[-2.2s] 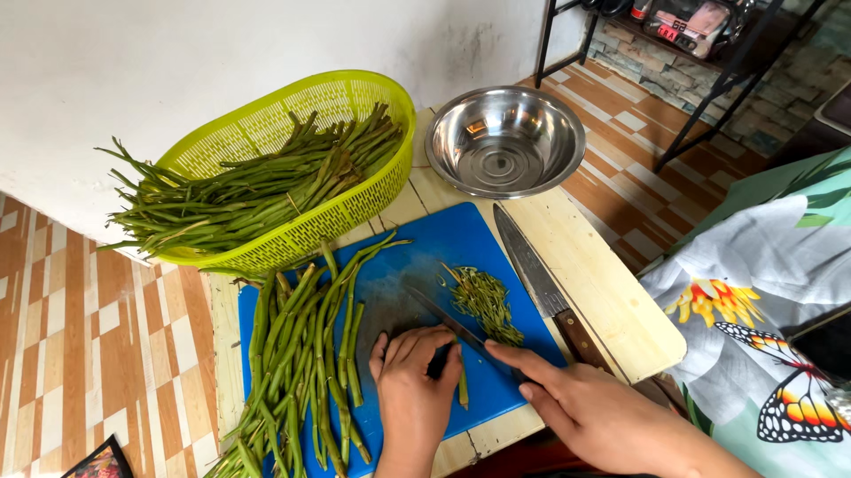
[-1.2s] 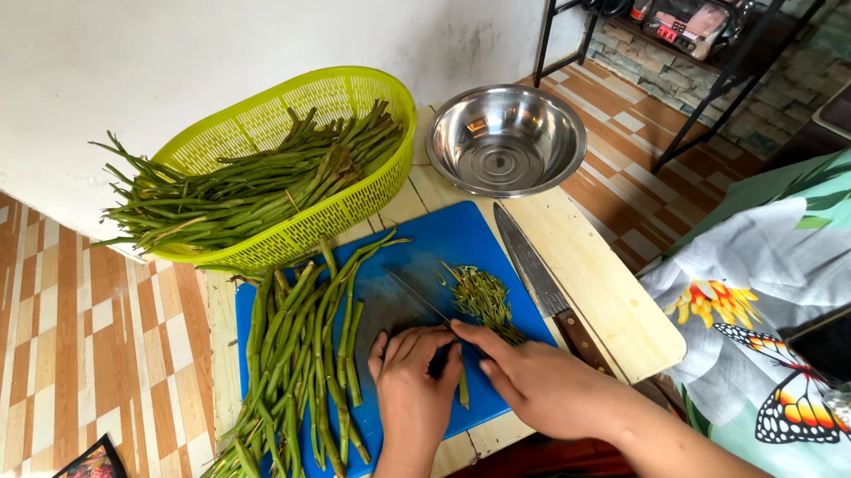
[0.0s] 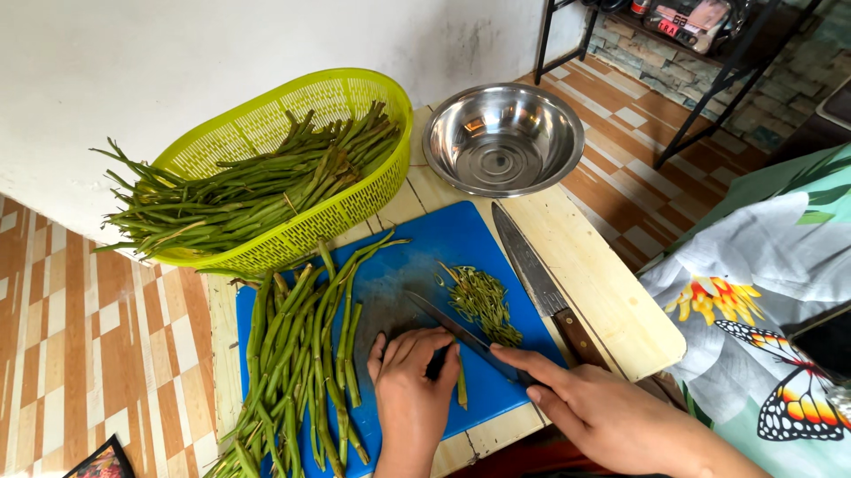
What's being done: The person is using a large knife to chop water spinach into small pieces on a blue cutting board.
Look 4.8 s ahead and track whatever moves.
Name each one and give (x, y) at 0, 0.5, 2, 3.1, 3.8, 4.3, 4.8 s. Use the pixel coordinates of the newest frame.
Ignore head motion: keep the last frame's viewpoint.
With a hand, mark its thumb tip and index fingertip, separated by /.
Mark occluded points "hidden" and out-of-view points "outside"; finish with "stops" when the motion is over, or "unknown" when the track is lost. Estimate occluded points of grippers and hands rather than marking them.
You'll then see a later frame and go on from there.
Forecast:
dark-handled kitchen knife: (471, 339) (459, 338) (462, 330) (440, 316) (473, 337) (464, 338) (433, 317)
right hand: (534, 395)/(495, 344) (511, 395)/(478, 343) (519, 387)/(481, 331) (485, 370)/(459, 320) (533, 393)/(496, 344) (525, 397)/(487, 346) (478, 368)/(450, 320)

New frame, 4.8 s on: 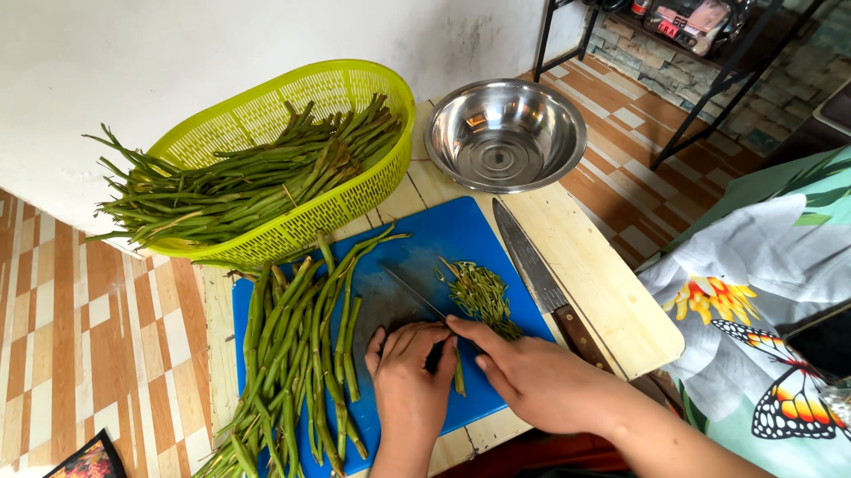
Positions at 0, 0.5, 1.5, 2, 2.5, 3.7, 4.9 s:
dark-handled kitchen knife: (436, 312) (460, 324) (461, 331) (429, 302) (470, 333) (446, 318) (463, 319)
right hand: (481, 363)/(452, 315) (511, 379)/(479, 328) (516, 389)/(480, 339) (470, 352)/(444, 307) (524, 386)/(495, 338) (494, 375)/(465, 324) (513, 379)/(484, 326)

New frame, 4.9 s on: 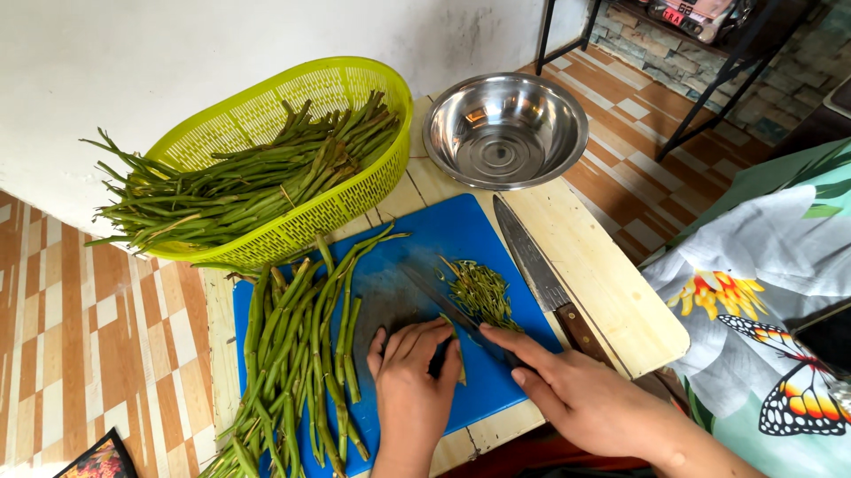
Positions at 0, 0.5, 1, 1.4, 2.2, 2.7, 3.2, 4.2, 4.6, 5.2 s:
dark-handled kitchen knife: (464, 319) (457, 322) (447, 319) (425, 299) (469, 316) (462, 328) (460, 329) (457, 321) (458, 326) (443, 318)
right hand: (515, 379)/(485, 325) (514, 384)/(479, 330) (496, 378)/(466, 324) (468, 352)/(440, 303) (525, 378)/(489, 321) (520, 389)/(484, 334) (518, 391)/(481, 338) (506, 372)/(475, 326) (514, 383)/(477, 330) (494, 375)/(461, 323)

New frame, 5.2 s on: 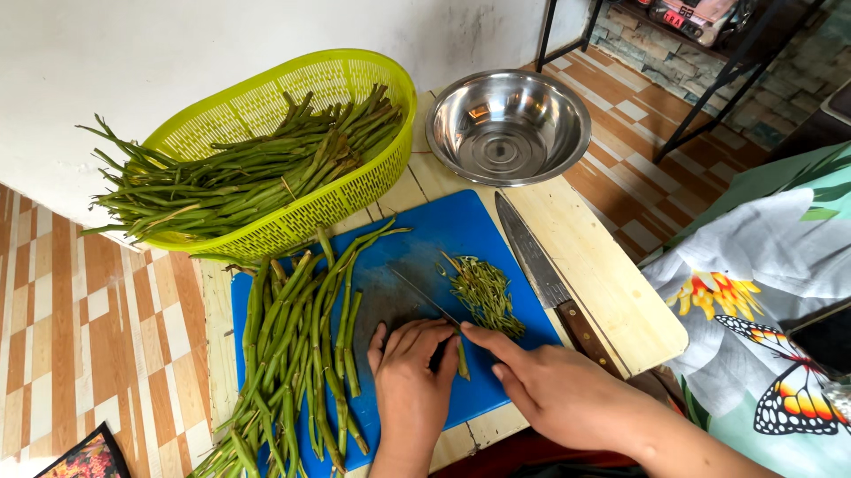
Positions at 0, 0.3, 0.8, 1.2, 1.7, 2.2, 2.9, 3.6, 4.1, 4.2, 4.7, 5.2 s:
dark-handled kitchen knife: (447, 315) (429, 297) (462, 317) (457, 323) (450, 322) (437, 299) (467, 328) (454, 328) (428, 299) (433, 302) (476, 329) (468, 325)
right hand: (497, 371)/(465, 319) (474, 349)/(450, 303) (515, 373)/(481, 322) (514, 384)/(479, 329) (499, 387)/(470, 328) (481, 353)/(454, 303) (522, 388)/(487, 334) (505, 388)/(473, 334) (471, 350)/(445, 304) (479, 356)/(451, 307) (533, 388)/(496, 334) (524, 387)/(488, 332)

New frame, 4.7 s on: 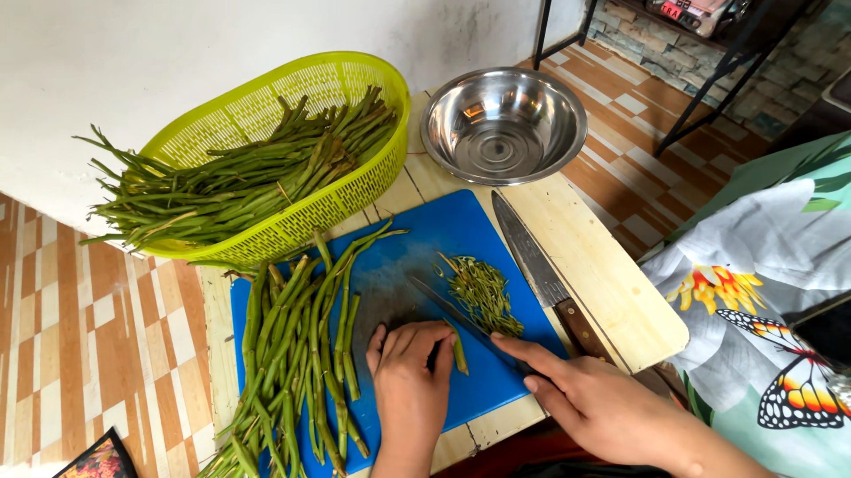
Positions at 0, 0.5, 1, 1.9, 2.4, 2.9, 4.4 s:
dark-handled kitchen knife: (472, 327) (464, 323) (460, 326) (420, 292) (469, 314) (466, 312) (459, 327)
single water spinach stem: (459, 351) (460, 351) (460, 353) (463, 356) (457, 347) (453, 331) (450, 338)
left hand: (450, 340)/(447, 336) (453, 344)/(448, 337) (453, 342)/(449, 337) (453, 345)/(449, 337) (467, 367)/(452, 338) (465, 361)/(453, 334) (457, 356)/(448, 332)
right hand: (530, 385)/(493, 331) (520, 384)/(484, 330) (516, 391)/(481, 336) (463, 342)/(436, 296) (522, 370)/(489, 316) (514, 372)/(484, 317) (521, 392)/(481, 339)

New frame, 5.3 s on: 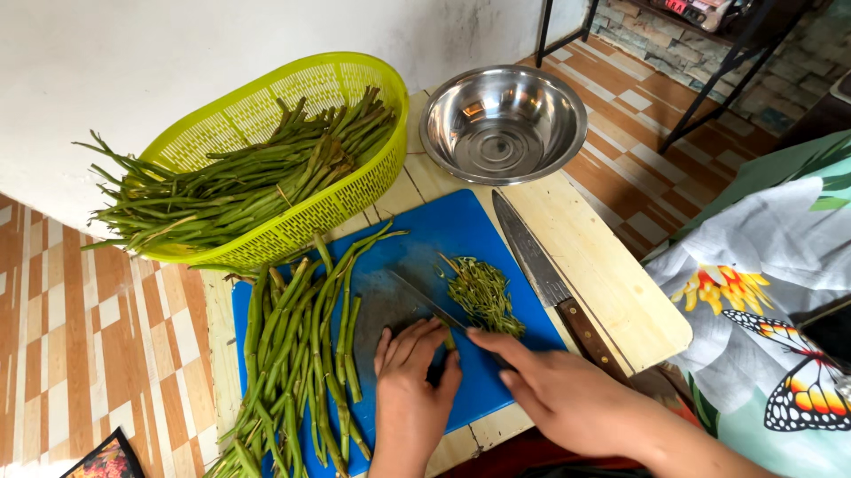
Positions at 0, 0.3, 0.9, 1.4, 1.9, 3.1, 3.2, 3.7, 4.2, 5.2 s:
dark-handled kitchen knife: (451, 319) (471, 322) (460, 328) (427, 304) (452, 323) (473, 337) (472, 336) (433, 305) (455, 322) (456, 325)
right hand: (506, 380)/(472, 329) (527, 384)/(491, 331) (519, 391)/(482, 340) (475, 359)/(447, 312) (509, 387)/(479, 336) (539, 412)/(502, 350) (534, 412)/(498, 350) (479, 365)/(451, 315) (508, 390)/(477, 336) (509, 388)/(478, 335)

